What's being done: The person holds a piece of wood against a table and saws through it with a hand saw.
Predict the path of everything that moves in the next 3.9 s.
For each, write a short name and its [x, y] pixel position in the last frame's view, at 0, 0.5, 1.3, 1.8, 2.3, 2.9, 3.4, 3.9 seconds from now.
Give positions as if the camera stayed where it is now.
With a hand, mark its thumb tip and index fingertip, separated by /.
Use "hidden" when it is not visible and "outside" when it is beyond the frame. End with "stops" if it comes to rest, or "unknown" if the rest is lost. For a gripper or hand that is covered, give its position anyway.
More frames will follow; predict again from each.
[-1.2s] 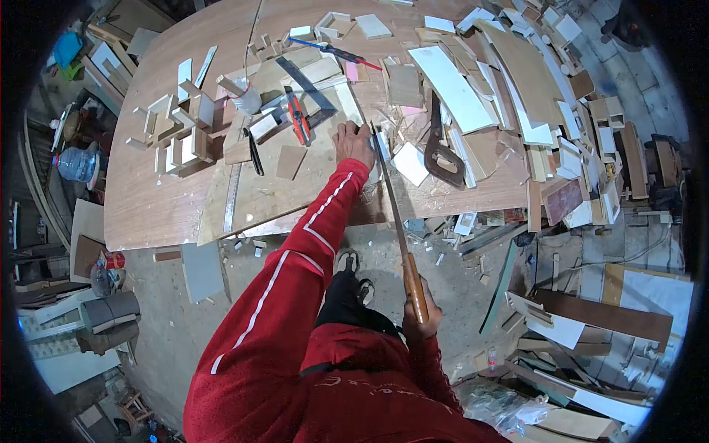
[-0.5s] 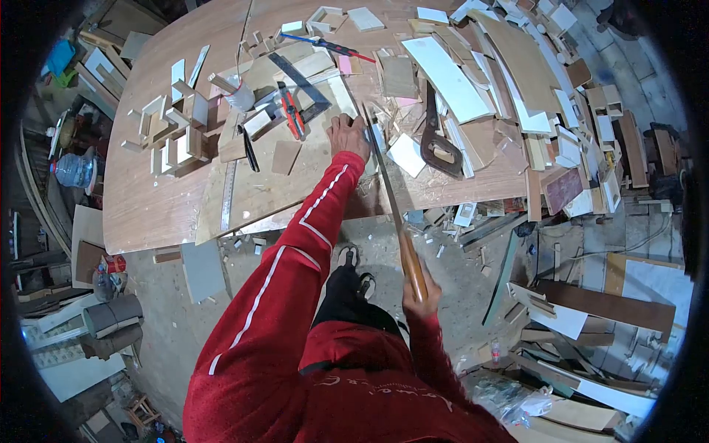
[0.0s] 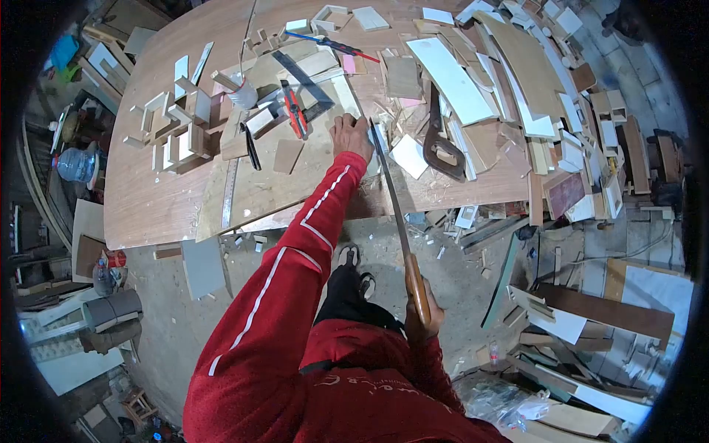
long hand saw with wooden handle: [402, 233] [396, 204] [400, 222] [395, 193] [394, 198] [402, 229] [394, 195] [395, 202]
right hand: [413, 295]/[418, 270] [414, 268]/[420, 244] [411, 283]/[426, 258] [412, 253]/[415, 230] [406, 269]/[415, 244] [412, 289]/[427, 268] [408, 264]/[412, 247] [410, 272]/[415, 249]

